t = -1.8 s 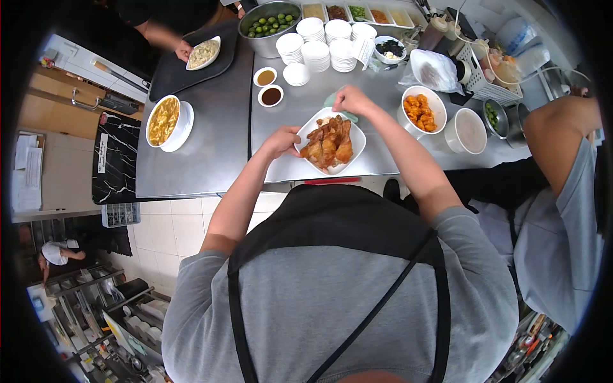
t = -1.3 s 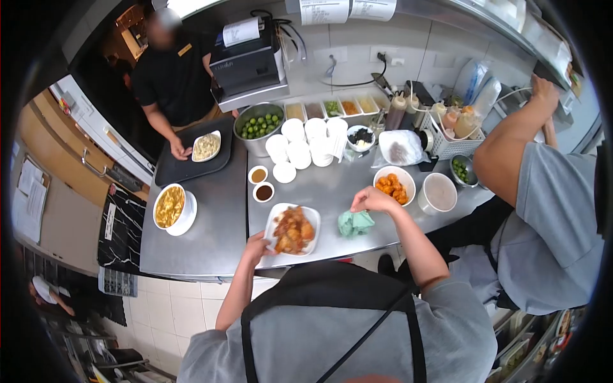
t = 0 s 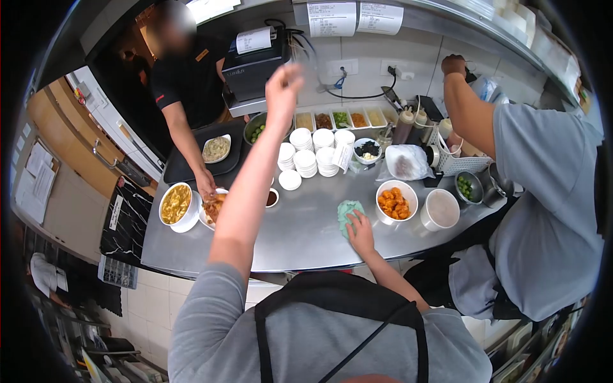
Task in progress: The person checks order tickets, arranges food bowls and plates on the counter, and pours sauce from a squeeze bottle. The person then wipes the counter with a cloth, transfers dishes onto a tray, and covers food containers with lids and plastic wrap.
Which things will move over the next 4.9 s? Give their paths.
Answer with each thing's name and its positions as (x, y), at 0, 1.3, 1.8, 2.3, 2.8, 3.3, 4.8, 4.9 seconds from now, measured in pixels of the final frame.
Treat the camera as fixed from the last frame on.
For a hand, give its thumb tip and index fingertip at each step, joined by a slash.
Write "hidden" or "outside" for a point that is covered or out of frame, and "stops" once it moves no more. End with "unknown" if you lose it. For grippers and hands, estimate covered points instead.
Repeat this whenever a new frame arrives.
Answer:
long printed order ticket: (331, 19) (331, 25) (332, 24) (331, 23) (332, 20) (336, 29) stops
left hand: (300, 78)/(301, 73) (308, 41)/(312, 41) (314, 37)/(316, 37) (315, 34)/(318, 34) (314, 27)/(318, 27) (320, 30)/(321, 28) (306, 42)/(310, 41) (306, 41)/(309, 41)

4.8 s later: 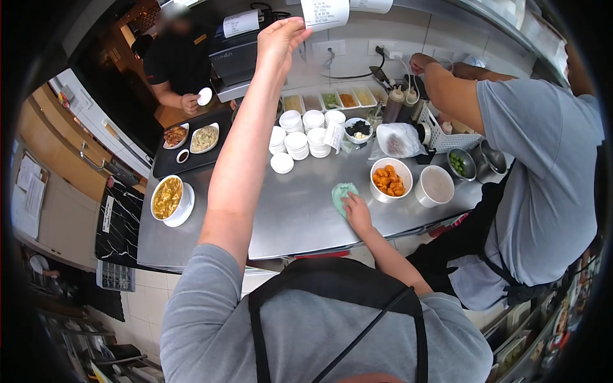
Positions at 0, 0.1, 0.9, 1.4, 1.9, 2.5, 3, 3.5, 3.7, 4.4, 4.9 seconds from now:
green cloth: (343, 197) (342, 202) (350, 167) (287, 213) (333, 183) (333, 184) (331, 185) (331, 184) (331, 182) (337, 183) (337, 183)
short printed order ticket: (240, 24) (240, 24) (240, 24) (240, 24) (225, 26) (199, 97) (199, 61) (215, 68) (213, 74) stops
long printed order ticket: (326, 13) (326, 13) outside stops
left hand: (298, 21)/(302, 20) (297, 20)/(300, 20) (276, 52)/(273, 47) (219, 33)/(214, 31) (210, 31)/(211, 30) (190, 104)/(180, 86) (198, 63)/(198, 49) (212, 64)/(214, 49) (207, 53)/(206, 41) unknown
right hand: (347, 207)/(344, 199) (348, 211)/(343, 203) (338, 177)/(344, 163) (292, 228)/(284, 217) (328, 199)/(329, 183) stops

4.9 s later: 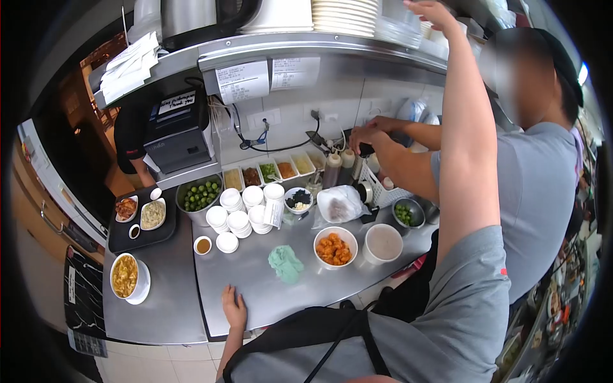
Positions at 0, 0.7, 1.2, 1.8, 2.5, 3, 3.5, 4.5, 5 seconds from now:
white paper tub of orange glazed food: (335, 248) (335, 248) (335, 248) (325, 249) (310, 254) (308, 255) (313, 255) (324, 247) (324, 247)
clear round plastic lid: hidden hidden hidden hidden (310, 251) (307, 253) (312, 253) (324, 246) (324, 246)

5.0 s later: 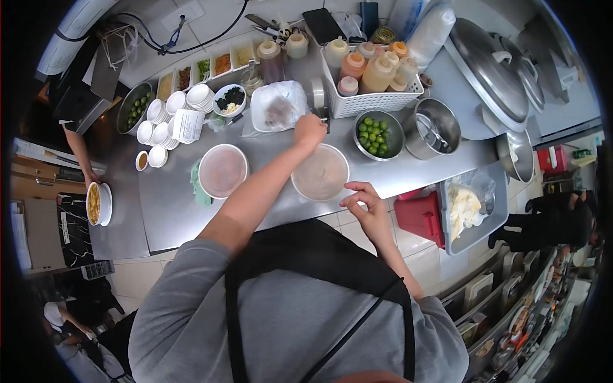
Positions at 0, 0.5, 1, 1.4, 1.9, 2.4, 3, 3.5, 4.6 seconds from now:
green cloth: (197, 183) (197, 183) (197, 183) (197, 183) (197, 183) (197, 183) (199, 183) (200, 183) (308, 183)
white paper tub of orange glazed food: (224, 171) (224, 171) (230, 182) (237, 185) (231, 190) (227, 201) (163, 215) (138, 208) (137, 207)
white paper tub of golden fried food: (320, 172) (320, 172) (320, 172) (320, 172) (313, 175) (307, 167) (190, 198) (162, 179) (184, 181)
clear round plastic lid: (223, 170) (223, 170) (232, 179) (239, 184) (233, 187) (229, 198) (163, 213) (136, 205) (133, 208)
clear round plastic lid: (320, 171) (320, 171) (320, 171) (320, 171) (313, 173) (306, 166) (189, 198) (160, 176) (184, 177)
left hand: (327, 126)/(320, 127) (239, 111)/(242, 102) (217, 159)/(219, 159) (229, 166)/(234, 161) (206, 180)/(214, 176) (210, 213)/(215, 189) (157, 234)/(156, 219) (140, 223)/(134, 221) (166, 187)/(168, 186)
right hand: (348, 204)/(344, 205) (289, 207)/(287, 207) (250, 207)/(257, 206) (255, 205)/(256, 197) (296, 185)/(300, 180) (324, 179)/(328, 158) (203, 194)/(199, 174) (205, 192)/(199, 186) (268, 187)/(273, 173)

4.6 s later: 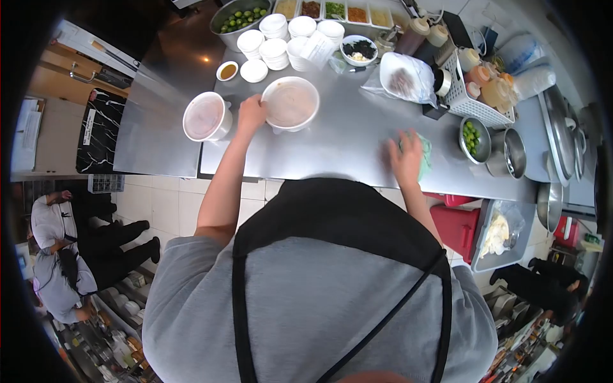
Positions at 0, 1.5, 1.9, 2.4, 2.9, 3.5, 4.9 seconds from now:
white paper tub of golden fried food: (290, 104) (354, 150) (353, 154) (350, 130) (351, 128) (340, 112) (340, 119)
clear round plastic lid: (290, 101) (349, 172) (353, 153) (350, 128) (351, 127) (340, 110) (340, 118)
left hand: (263, 103)/(264, 104) (327, 154)/(333, 143) (330, 135)/(333, 127) (334, 102)/(332, 103) (345, 97)/(338, 105) (438, 115)/(438, 115) (319, 96)/(320, 95)
right hand: (392, 144)/(400, 133) (365, 172)/(368, 170) (374, 149)/(382, 135) (372, 112)/(372, 111) (367, 102)/(365, 110) (446, 101)/(445, 102) (355, 150)/(360, 150)

